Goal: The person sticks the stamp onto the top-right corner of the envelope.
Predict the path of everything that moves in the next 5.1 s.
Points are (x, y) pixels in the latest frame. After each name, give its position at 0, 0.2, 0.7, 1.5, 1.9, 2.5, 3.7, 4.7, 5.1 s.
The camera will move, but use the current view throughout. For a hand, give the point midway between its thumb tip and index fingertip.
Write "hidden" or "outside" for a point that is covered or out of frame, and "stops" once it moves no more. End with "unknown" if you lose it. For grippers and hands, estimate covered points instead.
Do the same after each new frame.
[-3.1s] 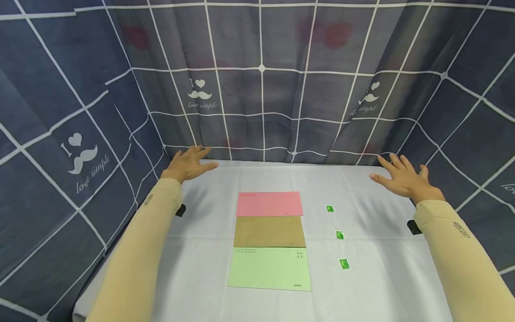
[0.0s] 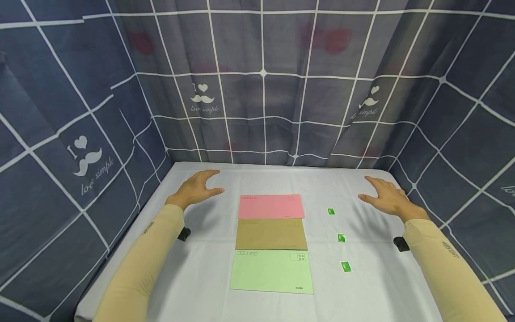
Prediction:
right hand: (363, 187) (363, 187) (364, 188) (364, 190) (363, 191) (359, 193) (357, 198) (353, 210) (350, 213)

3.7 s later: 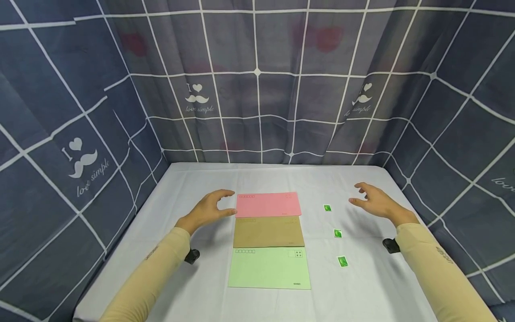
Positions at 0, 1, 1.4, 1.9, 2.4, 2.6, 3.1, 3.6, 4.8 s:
left hand: (233, 203) (234, 213) (238, 217) (242, 220) (243, 225) (243, 227) (245, 231) (247, 234) (249, 239)
right hand: (352, 194) (348, 206) (345, 209) (343, 210) (343, 213) (342, 214) (343, 218) (344, 224) (343, 230)

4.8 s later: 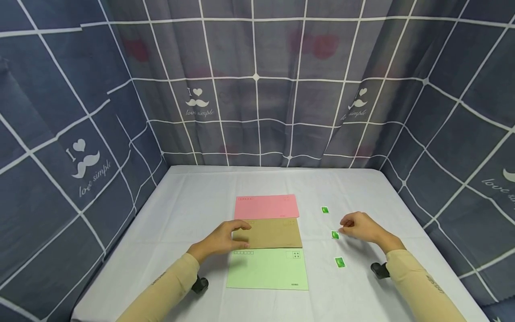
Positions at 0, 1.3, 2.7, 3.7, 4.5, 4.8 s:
left hand: (247, 239) (252, 246) (255, 264) (252, 269) stops
right hand: (340, 231) (338, 239) (336, 251) (337, 258) (340, 263) (341, 263)

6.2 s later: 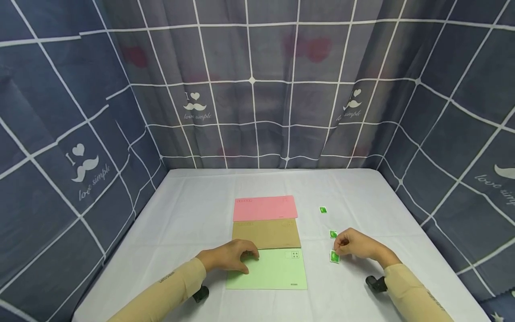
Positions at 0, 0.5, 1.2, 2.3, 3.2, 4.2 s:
green postage stamp: (335, 257) (328, 252) (321, 249) (310, 245) (299, 248) (290, 252)
right hand: (336, 256) (330, 251) (322, 248) (312, 246) (300, 248) (291, 252)

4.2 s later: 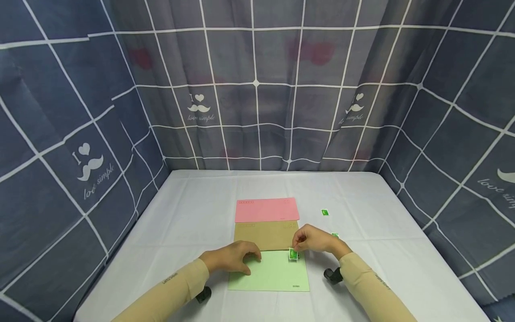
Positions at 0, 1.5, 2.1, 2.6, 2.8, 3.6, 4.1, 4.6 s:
right hand: (294, 254) (291, 256) (291, 256) (291, 256) (291, 255) (291, 249) (288, 262) unknown

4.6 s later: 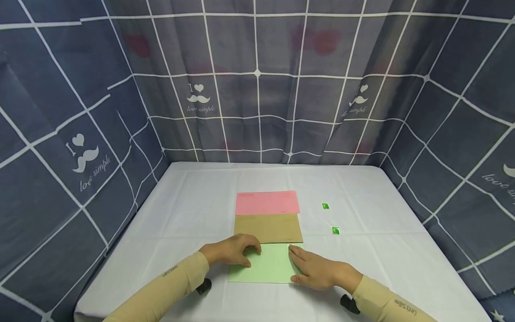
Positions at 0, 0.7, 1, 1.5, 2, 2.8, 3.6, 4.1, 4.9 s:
left hand: (253, 264) (253, 264) (253, 264) (254, 267) (253, 276) (255, 266) (254, 238) (248, 233) (247, 238)

